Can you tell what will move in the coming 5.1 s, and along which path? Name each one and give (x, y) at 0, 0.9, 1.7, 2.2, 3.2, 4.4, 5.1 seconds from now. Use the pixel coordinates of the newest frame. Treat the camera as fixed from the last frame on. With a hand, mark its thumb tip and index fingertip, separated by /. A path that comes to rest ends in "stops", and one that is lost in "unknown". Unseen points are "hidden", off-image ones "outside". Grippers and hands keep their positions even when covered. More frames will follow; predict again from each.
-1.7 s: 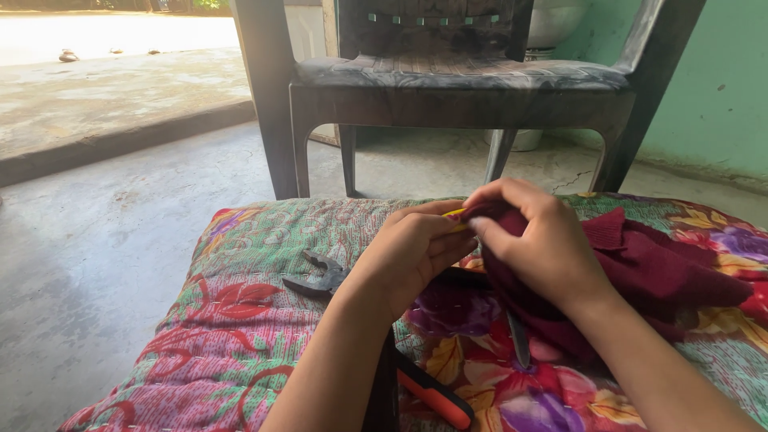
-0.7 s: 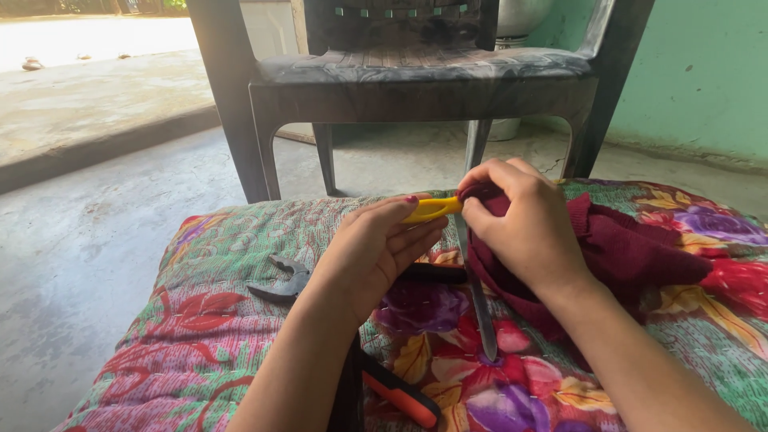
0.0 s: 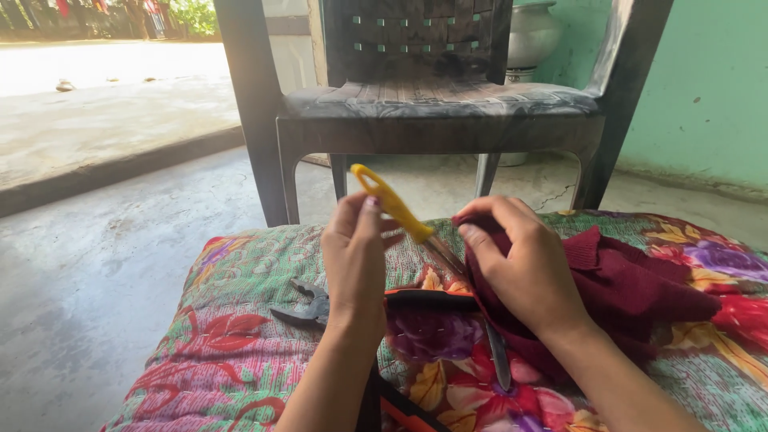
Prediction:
yellow-handled peeler knife: (414, 227) (441, 246) (446, 245) (444, 245) (445, 241) (448, 238) (449, 232)
maroon cloth: (596, 288) (576, 287) (519, 308) (530, 308) (530, 315) (532, 316) (577, 293)
left hand: (373, 200)/(387, 193) (451, 254)/(464, 225) (451, 253)/(460, 230) (453, 253)/(455, 221) (453, 247)/(458, 222) (451, 239)/(454, 217) (454, 238)/(456, 219)
right hand: (467, 227)/(466, 215) (462, 245)/(458, 228) (469, 238)/(469, 222) (472, 245)/(474, 231) (468, 245)/(467, 236) (474, 222)/(480, 213) (466, 235)/(466, 225)

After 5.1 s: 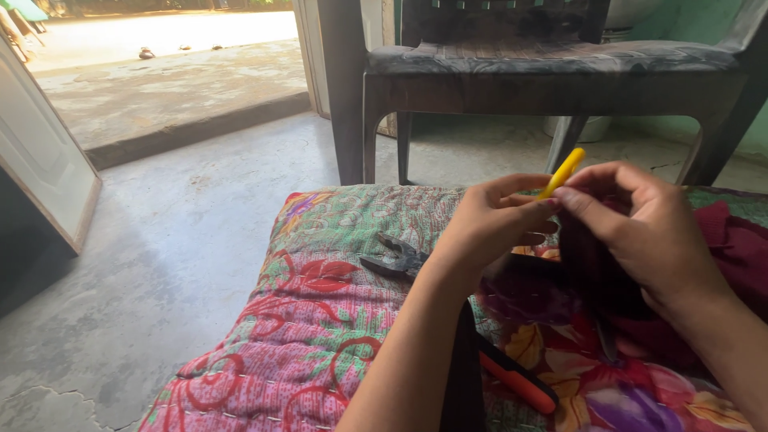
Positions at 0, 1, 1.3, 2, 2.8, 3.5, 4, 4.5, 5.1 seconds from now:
yellow-handled peeler knife: (546, 196) (564, 227) (549, 198) (540, 195) (539, 208) (535, 201) (535, 196) (533, 199) (534, 205)
maroon cloth: (708, 270) (739, 276) (742, 271) (751, 277) (726, 276) (722, 276) (726, 270) (723, 274) (723, 277)
left hand: (554, 201)/(553, 183) (567, 211)/(567, 190) (559, 200)/(554, 186) (541, 201)/(550, 180) (544, 213)/(556, 188) (538, 206)/(549, 193) (543, 202)/(548, 198) (537, 203)/(548, 185) (540, 210)/(556, 188)
right hand: (569, 198)/(567, 189) (591, 195)/(592, 180) (578, 202)/(576, 187) (567, 230)/(557, 204) (566, 196)/(574, 182) (553, 218)/(553, 202) (554, 215)/(551, 202) (555, 200)/(552, 192) (559, 203)/(582, 174)

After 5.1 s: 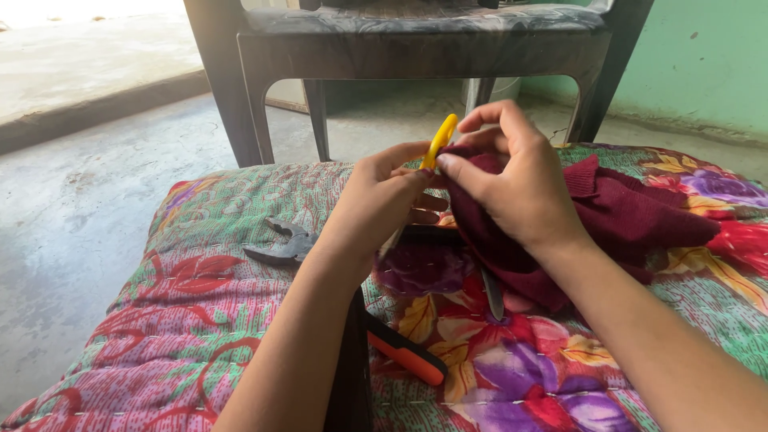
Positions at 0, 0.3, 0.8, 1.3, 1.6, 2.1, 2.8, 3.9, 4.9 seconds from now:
yellow-handled peeler knife: (426, 168) (428, 170) (431, 171) (428, 170) (429, 172) (432, 171) (432, 171) (429, 181) (420, 194)
maroon cloth: (588, 218) (591, 219) (597, 217) (605, 214) (603, 211) (612, 207) (610, 210) (598, 219) (598, 221)
left hand: (430, 172)/(446, 149) (432, 174)/(443, 147) (434, 173)/(447, 149) (432, 173)/(447, 147) (431, 180)/(446, 154) (435, 178)/(452, 153) (433, 174)/(450, 150) (427, 172)/(449, 162) (431, 167)/(450, 170)
right hand: (447, 163)/(466, 132) (456, 152)/(478, 119) (459, 147)/(470, 126) (453, 166)/(460, 147) (461, 155)/(470, 138) (459, 162)/(458, 150) (467, 147)/(472, 139) (458, 152)/(469, 137) (448, 163)/(457, 154)

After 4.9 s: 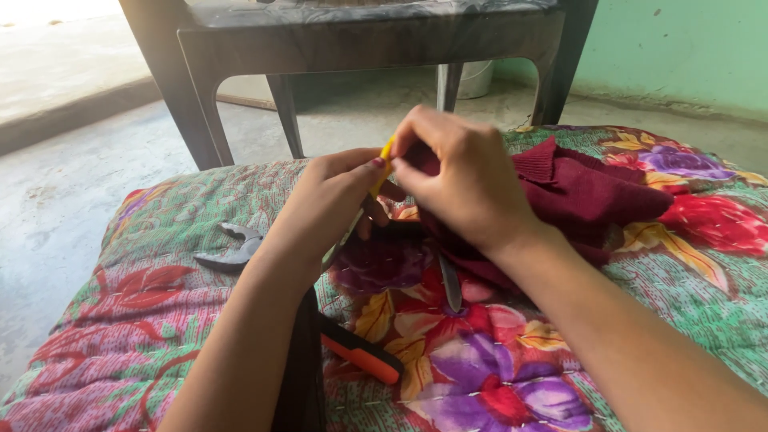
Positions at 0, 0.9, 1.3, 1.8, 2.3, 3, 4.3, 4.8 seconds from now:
yellow-handled peeler knife: (374, 190) (378, 150) (377, 150) (387, 152) (385, 147) (395, 147) stops
left hand: (381, 163)/(404, 164) (381, 153)/(396, 144) (380, 154)/(395, 144) (388, 156)/(404, 150) (381, 151)/(405, 157) (390, 158)/(399, 144) stops
right hand: (396, 158)/(403, 148) (392, 162)/(404, 146) (394, 166)/(404, 150) (402, 164)/(410, 154) (397, 169)/(406, 154) (416, 127)/(413, 140) (408, 145)/(407, 149) (400, 146)/(410, 143)

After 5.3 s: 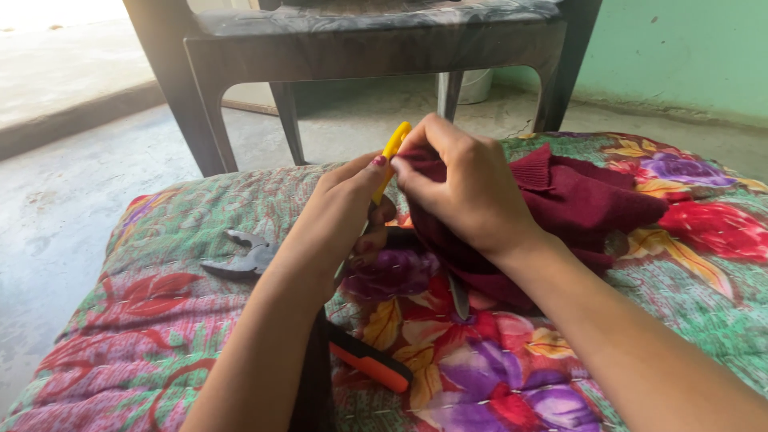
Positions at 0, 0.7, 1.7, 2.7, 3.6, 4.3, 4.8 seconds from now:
yellow-handled peeler knife: (378, 193) (379, 199) (378, 199) (378, 196) (382, 194) (390, 187) (394, 186)
right hand: (395, 165)/(408, 154) (405, 158)/(408, 146) (395, 183)/(393, 171) (393, 182)/(396, 168) (393, 164)/(393, 166) (405, 170)/(408, 165) (412, 166)/(413, 155)

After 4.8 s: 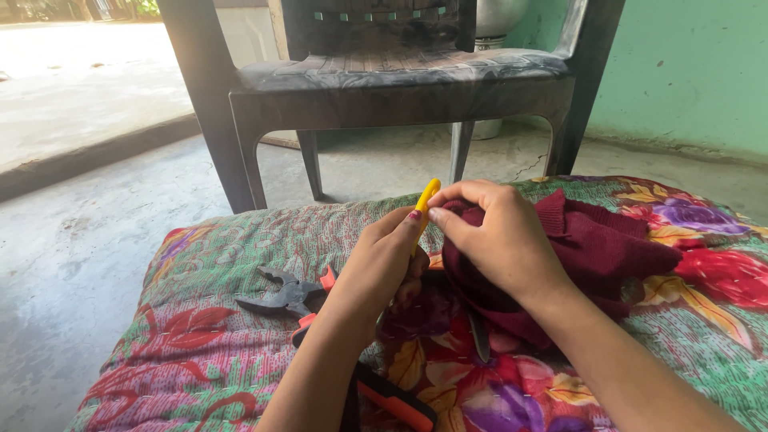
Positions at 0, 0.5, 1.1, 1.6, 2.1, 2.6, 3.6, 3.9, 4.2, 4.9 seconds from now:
yellow-handled peeler knife: (416, 233) (421, 219) (417, 226) (418, 223) (411, 209) stops
right hand: (433, 214)/(434, 203) (438, 206)/(458, 186) (432, 209)/(459, 178) (436, 209)/(451, 197) (424, 235)/(423, 218) (428, 226)/(424, 213) (428, 211)/(444, 203) (420, 222)/(441, 208) (423, 221)/(445, 214) (421, 223)/(439, 215)

